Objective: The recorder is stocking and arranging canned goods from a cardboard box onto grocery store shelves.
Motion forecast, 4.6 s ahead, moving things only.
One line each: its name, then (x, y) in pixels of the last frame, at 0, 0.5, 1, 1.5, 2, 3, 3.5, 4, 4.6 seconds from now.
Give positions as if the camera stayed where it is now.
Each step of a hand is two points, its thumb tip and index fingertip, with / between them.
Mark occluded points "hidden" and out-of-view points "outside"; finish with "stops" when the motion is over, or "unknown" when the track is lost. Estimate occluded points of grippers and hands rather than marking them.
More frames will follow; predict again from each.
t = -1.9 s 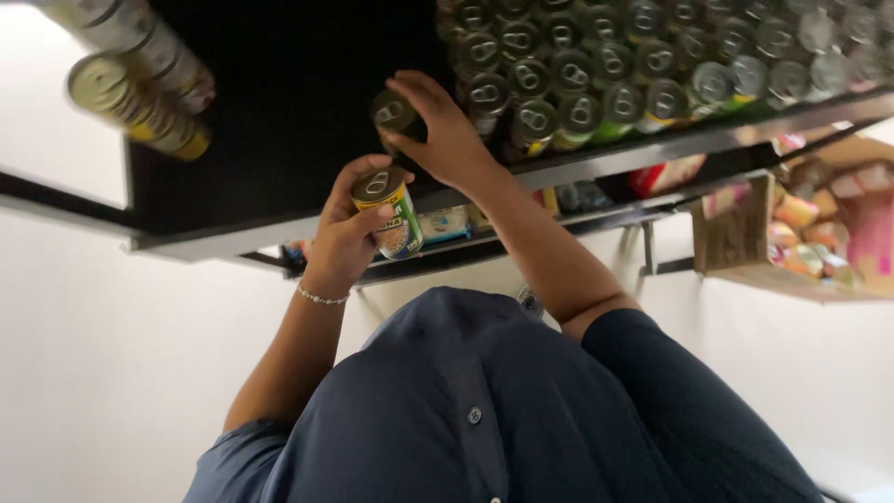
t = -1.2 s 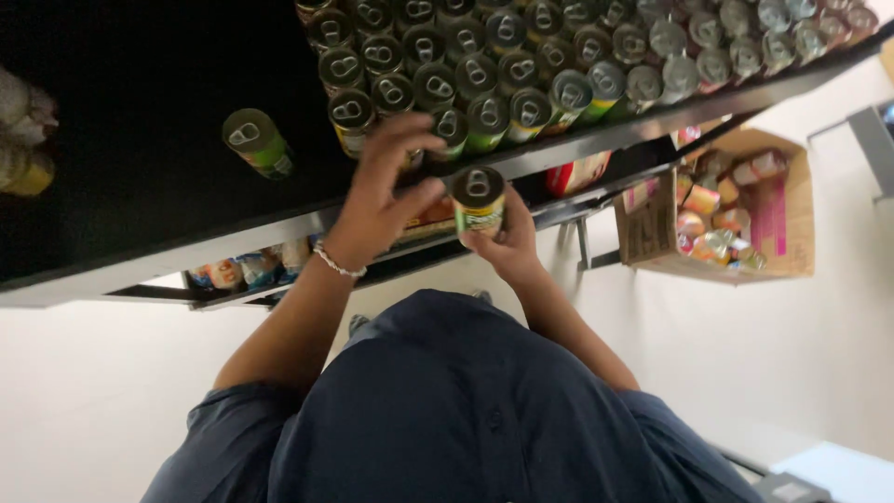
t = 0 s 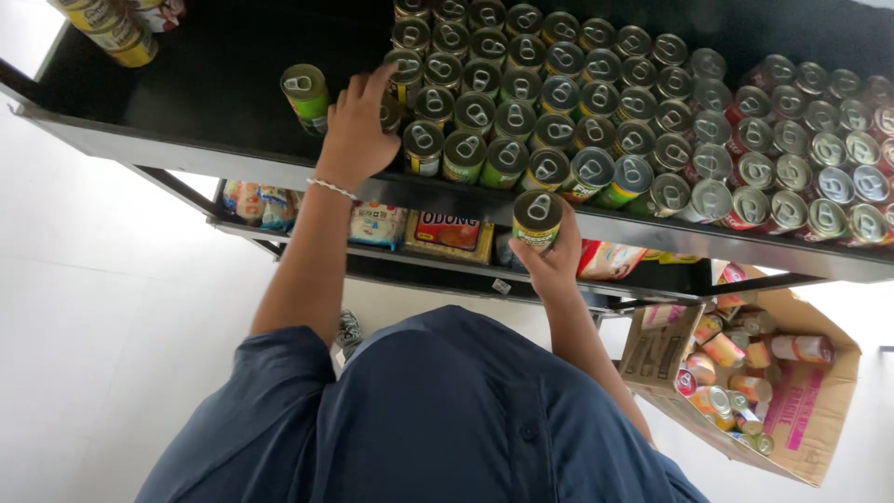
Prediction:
green and yellow Fresca tuna can: (536, 224) (540, 222) (532, 206) (485, 193) (485, 195) (479, 176) (470, 170) stops
dark can with yellow and white label: (387, 117) (373, 139) stops
dark pull-tab can: (405, 71) (406, 76) (404, 82) (403, 103) (395, 105) stops
dark pull-tab can: (411, 36) (411, 36) (411, 36) (411, 36) (418, 63) (412, 73) stops
dark pull-tab can: (412, 7) (412, 7) (412, 7) (412, 7) (412, 7) (400, 42) stops
dark pull-tab can: hidden hidden hidden hidden hidden (450, 17) (443, 7) (428, 7) hidden
left hand: (383, 132)/(386, 66) (411, 90)/(410, 53) (412, 100)/(409, 62) (411, 102)/(414, 88) (423, 76)/(431, 40) (434, 56)/(411, 39) (452, 22)/outside (455, 14)/outside outside
right hand: (513, 241)/(544, 199) (514, 240)/(544, 202) (508, 231)/(539, 185) (469, 218)/(480, 174) (470, 215)/(481, 174) (467, 188)/(478, 154) (455, 183)/(472, 145) stops

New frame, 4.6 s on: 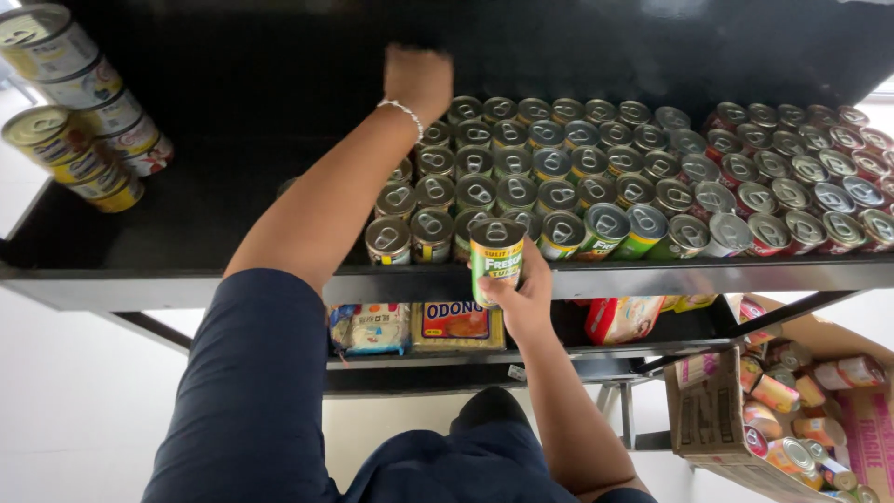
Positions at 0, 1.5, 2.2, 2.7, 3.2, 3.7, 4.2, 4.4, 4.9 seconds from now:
green and yellow Fresca tuna can: (496, 260) (522, 240) (470, 94) (463, 129) hidden hidden hidden hidden hidden
left hand: (433, 89)/(427, 85) (514, 250)/(544, 204) (475, 103)/(470, 60) (471, 133)/(465, 123) (501, 346)/(511, 334) (583, 459)/(593, 457) outside outside (796, 496)/(787, 490)
right hand: (483, 281)/(492, 238) (508, 275)/(524, 222) (563, 311)/(543, 325) (542, 320)/(532, 336) (544, 390)/(526, 398) (659, 497)/(643, 486) outside outside outside

